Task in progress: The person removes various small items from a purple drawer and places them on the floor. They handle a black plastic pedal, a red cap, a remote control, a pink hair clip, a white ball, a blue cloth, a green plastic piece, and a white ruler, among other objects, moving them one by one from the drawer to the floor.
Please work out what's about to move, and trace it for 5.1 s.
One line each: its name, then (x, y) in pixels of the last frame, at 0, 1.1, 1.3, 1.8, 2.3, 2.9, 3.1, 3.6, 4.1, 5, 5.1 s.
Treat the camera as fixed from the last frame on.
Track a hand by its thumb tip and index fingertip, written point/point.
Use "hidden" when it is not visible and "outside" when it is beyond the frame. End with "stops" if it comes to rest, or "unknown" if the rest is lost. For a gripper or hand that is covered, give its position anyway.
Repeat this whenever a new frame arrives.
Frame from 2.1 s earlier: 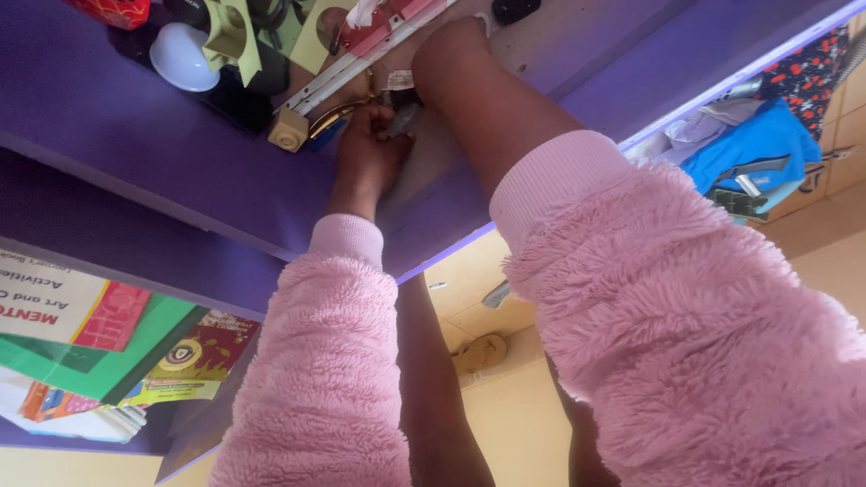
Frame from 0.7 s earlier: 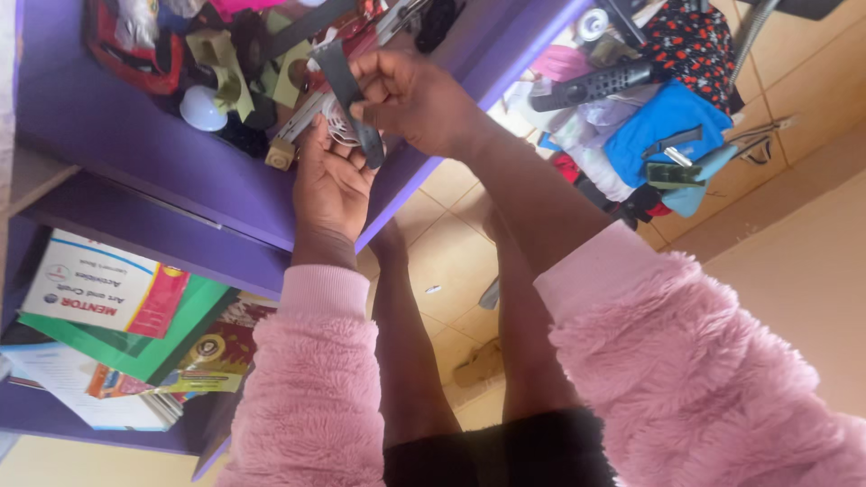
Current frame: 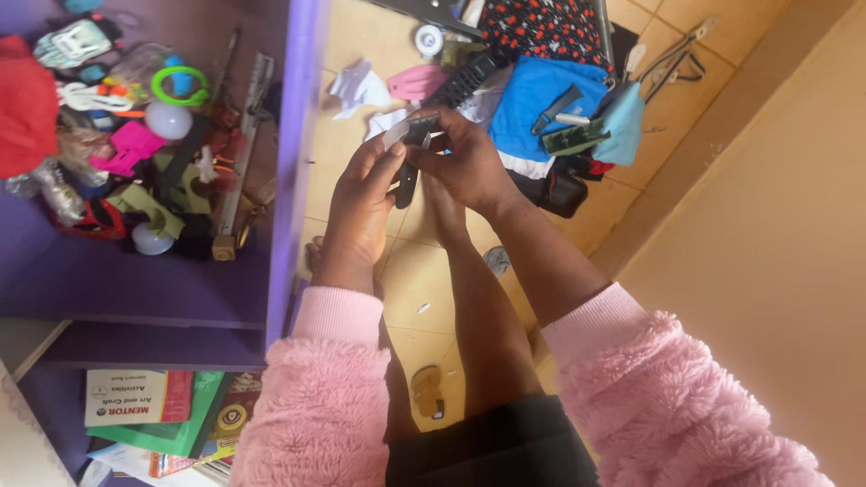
round silver mesh piece with dark strap: (409, 142) (501, 12) stops
orange-handled screwdriver: hidden hidden hidden hidden hidden hidden hidden (42, 219) (50, 170) (440, 40) (435, 37)
left hand: (395, 151)/(400, 133) (501, 98)/(488, 91) (490, 113)/(486, 108) (291, 171)/(308, 189) (153, 209)/(147, 201) (180, 217)/(165, 199) (184, 219)/(162, 209) (137, 233)/(154, 231) (125, 228)/(139, 217) (440, 96)/(428, 86) (439, 91)/(429, 81)
right hand: (409, 155)/(411, 128) (531, 84)/(555, 49) (530, 82)/(533, 76) (313, 101)/(326, 140) (166, 151)/(155, 135) (232, 147)/(231, 140) (222, 160)/(215, 143) (147, 222)/(137, 207) (149, 229)/(166, 220) (460, 81)/(474, 77) (461, 76)/(475, 68)

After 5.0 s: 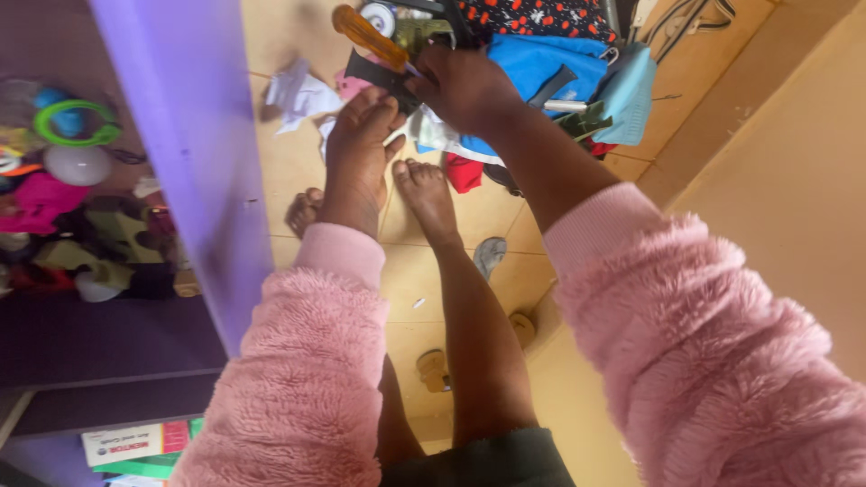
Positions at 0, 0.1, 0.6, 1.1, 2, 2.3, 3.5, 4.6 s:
orange-handled screwdriver: (376, 42) (371, 34) (373, 23) (376, 13) (396, 11) stops
pink-tinted sunglasses: (108, 243) (108, 243) (108, 243) (108, 243) (108, 243) (108, 243) (148, 242) (79, 311)
left hand: (390, 105)/(379, 90) (389, 100)/(380, 83) (398, 95)/(391, 79) (398, 102)/(396, 86) (62, 315)/(87, 291) (58, 285)/(67, 272) (156, 283)/(126, 273) (66, 340)/(72, 324)
right hand: (412, 85)/(430, 77) (416, 76)/(432, 63) (455, 37)/(461, 32) (473, 36)/(477, 21) outside/(30, 299) (65, 199)/(62, 183) (170, 182)/(177, 175) (56, 258)/(92, 264)

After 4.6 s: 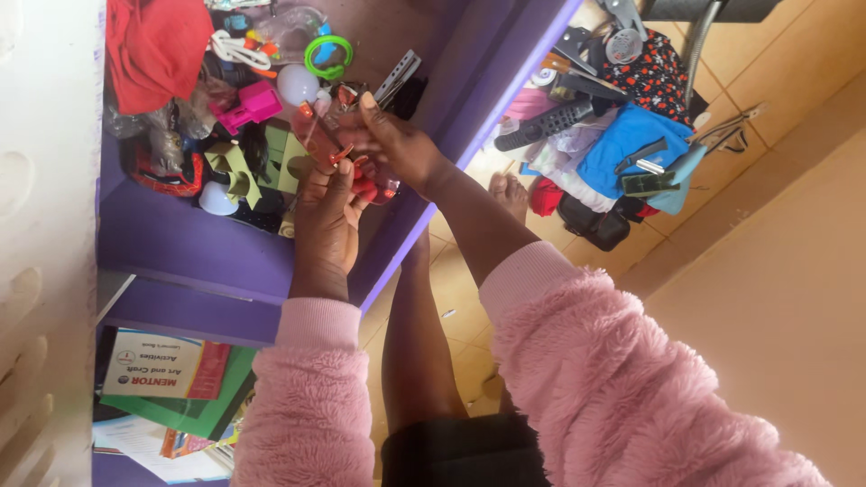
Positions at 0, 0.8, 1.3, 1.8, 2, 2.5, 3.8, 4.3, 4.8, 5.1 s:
pink-tinted sunglasses: (341, 152) (523, 153) (614, 192) (613, 168) (615, 166) (636, 165) (624, 155) stops
long white metal rail: (392, 81) (392, 81) (392, 81) (392, 81) (392, 81) (392, 81) (392, 81) (392, 81) (349, 130) (353, 135)
left hand: (344, 165)/(346, 156) (573, 173)/(560, 162) (644, 167)/(633, 156) (630, 168)/(623, 151) (638, 172)/(625, 151) (629, 167)/(624, 158) (341, 151)/(336, 150) (333, 145)/(326, 129) (332, 153)/(328, 134) (341, 151)/(339, 140)
right hand: (370, 102)/(345, 125) (578, 192)/(552, 174) (660, 206)/(653, 200) (674, 179)/(673, 175) (674, 177)/(675, 172) (709, 159)/(697, 159) (366, 114)/(375, 109) (379, 120)/(382, 112) (377, 119)/(376, 110) (377, 116)/(375, 107)

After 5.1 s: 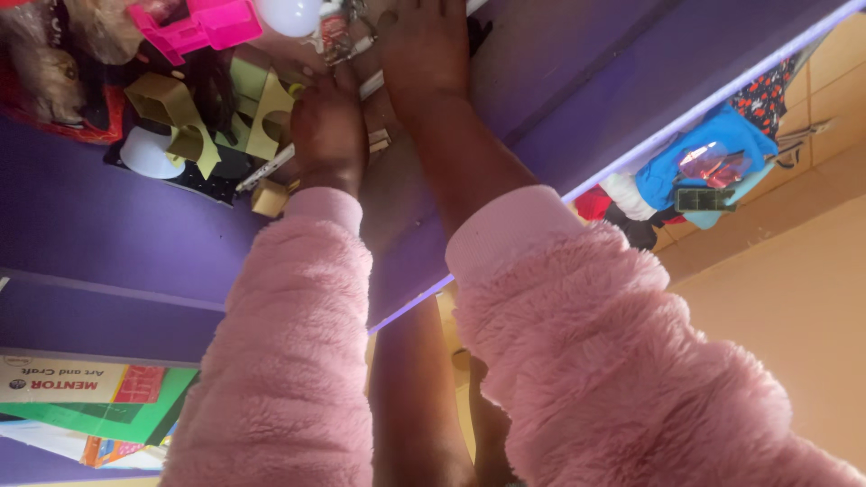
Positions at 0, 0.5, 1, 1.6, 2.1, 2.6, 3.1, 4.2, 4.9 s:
long white metal rail: (368, 87) (353, 106) (622, 274) outside (806, 263) (743, 239) (732, 213) (710, 199) (710, 199)
left hand: (339, 92)/(337, 73) (321, 130)/(298, 106) (321, 207)/(280, 192) (699, 247)/(717, 220) (717, 191)/(716, 163) (711, 177)/(692, 147) (749, 172)/(732, 139) (761, 279)/(732, 305) (260, 171)/(270, 158)
right hand: (404, 42)/(401, 25) (406, 71)/(402, 46) (753, 161)/(825, 122) outside (809, 281)/(794, 278) (746, 263)/(734, 262) (712, 257)/(699, 254) (853, 286)/(822, 306) (378, 118)/(371, 110)

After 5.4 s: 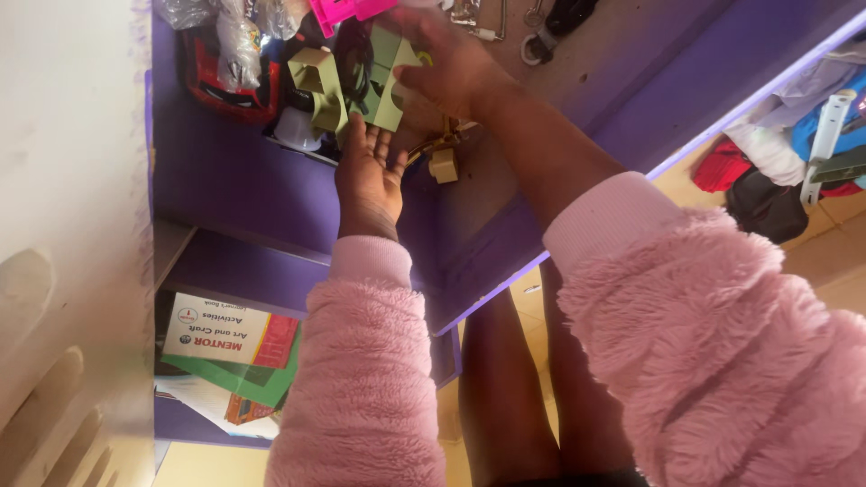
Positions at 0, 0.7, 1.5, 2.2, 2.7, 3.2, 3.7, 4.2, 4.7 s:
green toy block arch: (387, 78) (395, 118) (647, 164) outside (858, 141) (830, 142) (813, 140) (838, 133) (838, 133)
small yellow-green ring: (424, 58) (529, 115) (741, 229) hidden hidden hidden hidden (846, 230) (837, 222)
left hand: (350, 116)/(363, 114) (351, 152)/(354, 146) (688, 243)/(627, 167) outside outside outside outside/(830, 126) outside/(864, 168) (824, 208)/(804, 194)
right hand: (395, 72)/(397, 10) (424, 108)/(433, 63) outside/(823, 133) outside outside outside outside outside outside

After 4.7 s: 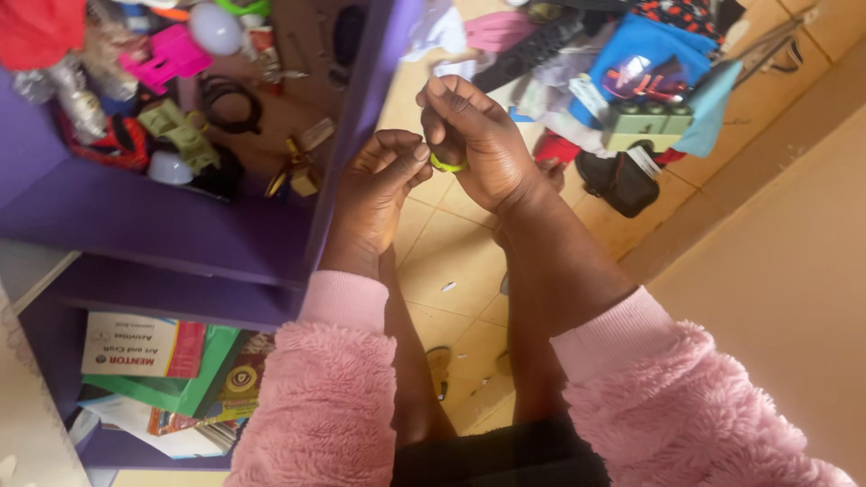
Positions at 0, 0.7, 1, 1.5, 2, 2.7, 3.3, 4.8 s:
small yellow-green ring: (448, 161) hidden hidden hidden hidden (372, 128) (577, 160) (289, 152)
curved gold handle: (283, 176) (283, 176) (279, 170) (280, 177) (260, 180) (295, 102) (518, 116) hidden
left hand: (419, 152)/(415, 146) (185, 165)/(194, 164) (204, 170)/(221, 174) (213, 178)/(229, 180) (196, 190)/(215, 192) (205, 120)/(211, 96) (518, 92)/(512, 90) (277, 156)/(298, 147)
right hand: (441, 83)/(426, 104) (246, 124)/(254, 116) (247, 156)/(257, 144) (247, 164)/(259, 144) (230, 153)/(248, 144) (338, 71)/(347, 79) (577, 114)/(570, 127) (232, 74)/(279, 119)

